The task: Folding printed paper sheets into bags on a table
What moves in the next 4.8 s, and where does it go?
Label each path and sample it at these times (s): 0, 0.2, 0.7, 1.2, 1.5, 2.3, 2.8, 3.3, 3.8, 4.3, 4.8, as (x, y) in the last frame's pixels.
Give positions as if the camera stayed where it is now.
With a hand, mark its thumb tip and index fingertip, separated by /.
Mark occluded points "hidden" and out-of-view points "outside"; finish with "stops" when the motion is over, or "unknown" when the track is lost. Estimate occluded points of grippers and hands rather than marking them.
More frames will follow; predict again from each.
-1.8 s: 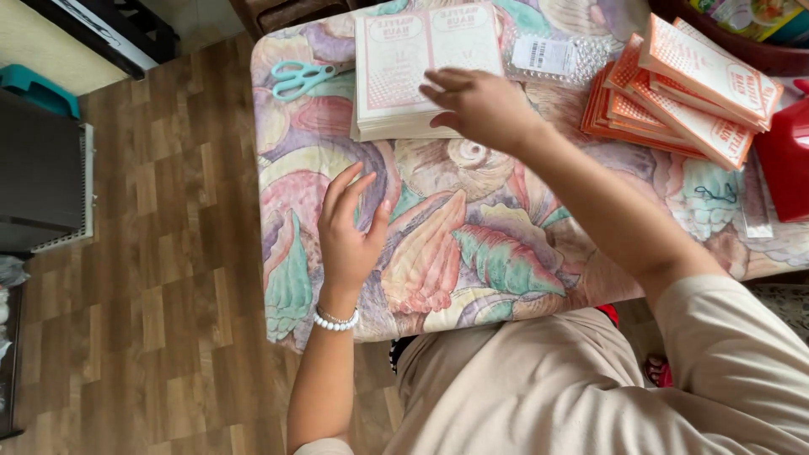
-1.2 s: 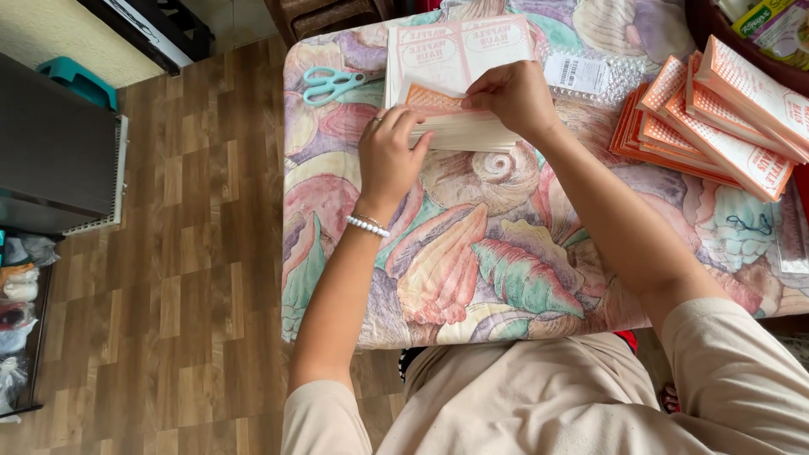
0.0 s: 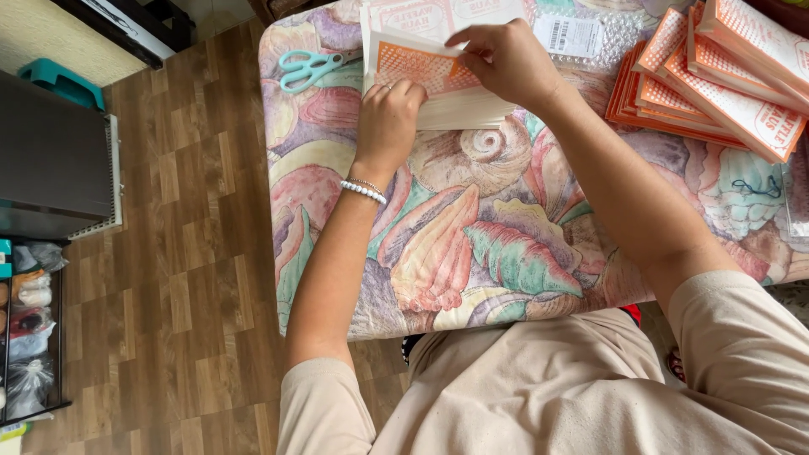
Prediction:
printed Waffle Haus paper sheets: (445, 38) (448, 37) (448, 40) (452, 42) (444, 46) (508, 189) (507, 209) (501, 209) (509, 235) (520, 206) (526, 247)
left hand: (414, 97)/(421, 101) (412, 92)/(421, 92) (411, 85)/(420, 90) (419, 86)/(417, 88) (448, 91)/(426, 87) (446, 192)/(439, 167) (439, 207)/(429, 190) (424, 207)/(432, 197) (434, 212)/(437, 191) (435, 203)/(447, 203) (465, 185)/(481, 186)
right hand: (465, 51)/(448, 44) (471, 59)/(455, 72) (470, 69)/(453, 75) (453, 82)/(457, 88) (458, 62)/(459, 62) (536, 183)/(558, 155) (542, 197)/(555, 177) (549, 192)/(561, 176) (544, 206)/(564, 182) (547, 184)/(553, 176) (553, 201)/(579, 110)

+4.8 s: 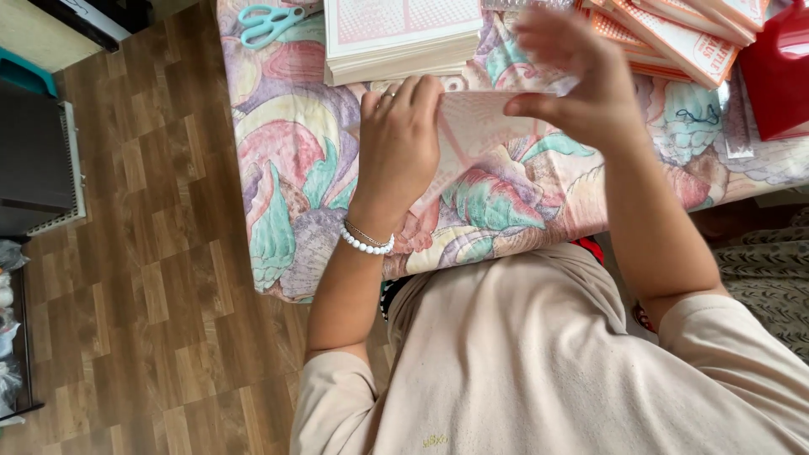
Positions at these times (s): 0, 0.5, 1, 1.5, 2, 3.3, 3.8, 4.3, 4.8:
printed Waffle Haus paper sheets: (475, 133) (468, 125) (474, 124) (479, 126) (476, 130) (469, 136) (517, 193) (502, 181) (504, 183)
left hand: (422, 101)/(438, 103) (396, 131)/(356, 94) (400, 129)/(397, 150) (396, 132)/(398, 152) (396, 137)/(397, 155) (393, 139)/(400, 161) (424, 193)/(428, 195) (417, 154)/(420, 145) (417, 160)/(428, 141)
right hand: (506, 112)/(526, 17) (522, 87)/(527, 85) (531, 98)/(538, 92) (536, 101)/(547, 98) (531, 110)/(542, 106) (447, 108)/(458, 81) (488, 129)/(485, 138) (458, 126)/(457, 133) (474, 128)/(460, 135)

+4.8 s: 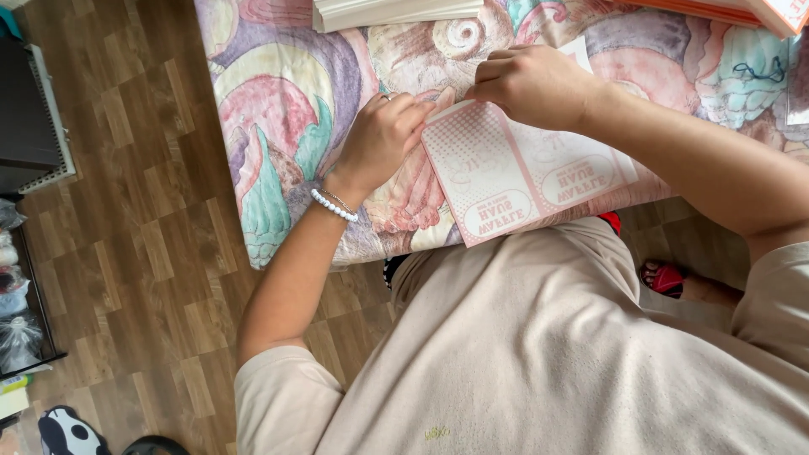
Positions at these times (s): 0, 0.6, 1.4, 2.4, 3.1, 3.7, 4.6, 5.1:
left hand: (420, 129)/(433, 107) (423, 121)/(424, 137) (432, 125)/(439, 122) (447, 151)/(457, 109) (455, 139)/(470, 101) (460, 142)/(494, 87) (481, 124)/(516, 73) (490, 123)/(499, 99)
right hand: (487, 90)/(471, 98) (472, 112)/(478, 112) (472, 115)/(450, 115) (511, 101)/(511, 103) (504, 103)/(479, 101) (533, 89)/(510, 90) (557, 70)/(551, 71) (564, 71)/(573, 89)

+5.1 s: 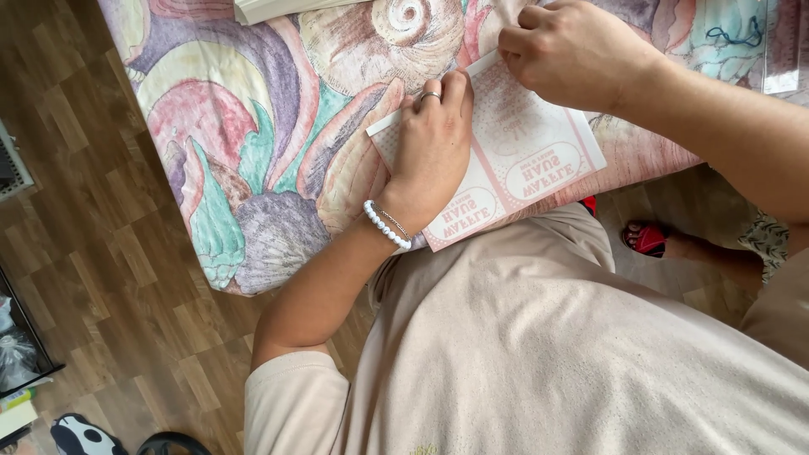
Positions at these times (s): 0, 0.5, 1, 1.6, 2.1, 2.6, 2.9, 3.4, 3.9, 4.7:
printed Waffle Haus paper sheets: (485, 149) (486, 150) (482, 146) (485, 138) (489, 143) (439, 68) (441, 68) (456, 99) (473, 213) (471, 187)
left hand: (447, 114)/(454, 86) (448, 112)/(458, 104) (444, 109)/(460, 75) (483, 67)/(483, 32) (481, 66)/(481, 28) (348, 95)/(348, 74) (372, 120)/(340, 79) (362, 143)/(363, 118) (351, 159)/(367, 166) (425, 177)/(400, 144)
right hand: (525, 47)/(536, 66) (515, 55)/(504, 47) (550, 37)/(537, 36) (549, 41)/(540, 2) (535, 35)/(541, 25) (555, 88)/outside (465, 73)/(479, 44) (483, 78)/(506, 35) (732, 210)/(586, 72) (472, 174)/(482, 47)

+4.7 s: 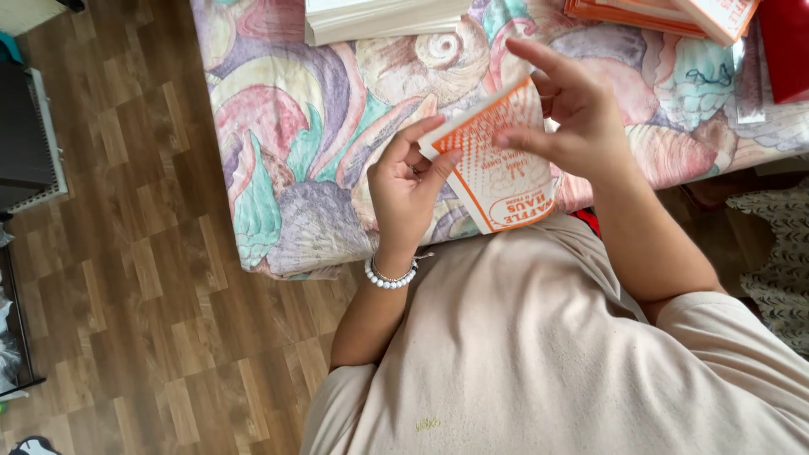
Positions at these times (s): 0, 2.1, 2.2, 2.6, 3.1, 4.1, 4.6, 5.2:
printed Waffle Haus paper sheets: (496, 158) (525, 137) (519, 140) (507, 145) stops
left hand: (457, 150)/(439, 121) (446, 91)/(439, 101) (441, 97)/(437, 106) (438, 110)/(432, 107) (426, 84)/(415, 70) (415, 88)/(428, 80) (427, 100)/(426, 102) (420, 94)/(428, 96)

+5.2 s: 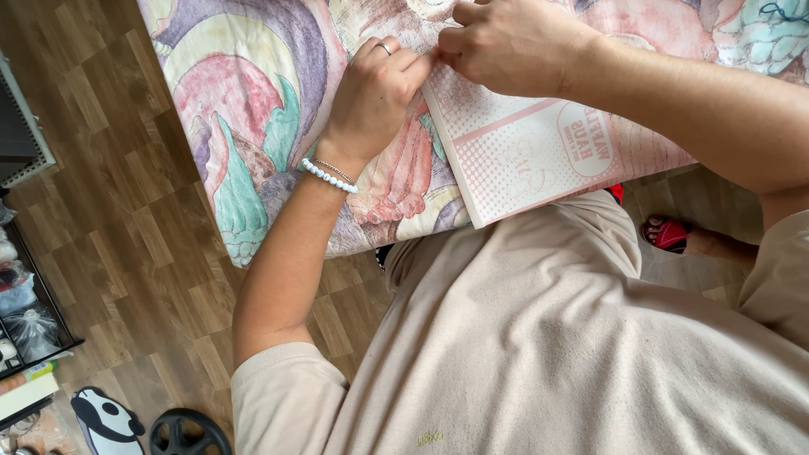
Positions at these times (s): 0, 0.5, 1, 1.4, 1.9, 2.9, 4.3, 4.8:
left hand: (411, 63)/(421, 64) (414, 95)/(432, 46) (425, 84)/(444, 48) (439, 100)/(468, 30) (455, 79)/(459, 64) (464, 75)/(470, 26) (479, 64)/(508, 18) (479, 66)/(505, 19)
right hand: (461, 53)/(470, 59) (471, 45)/(474, 48) (498, 29)/(512, 47) (503, 17)/(519, 32) (509, 22)/(525, 41) (510, 28)/(505, 30) (552, 5)/(532, 6) (540, 10)/(543, 3)

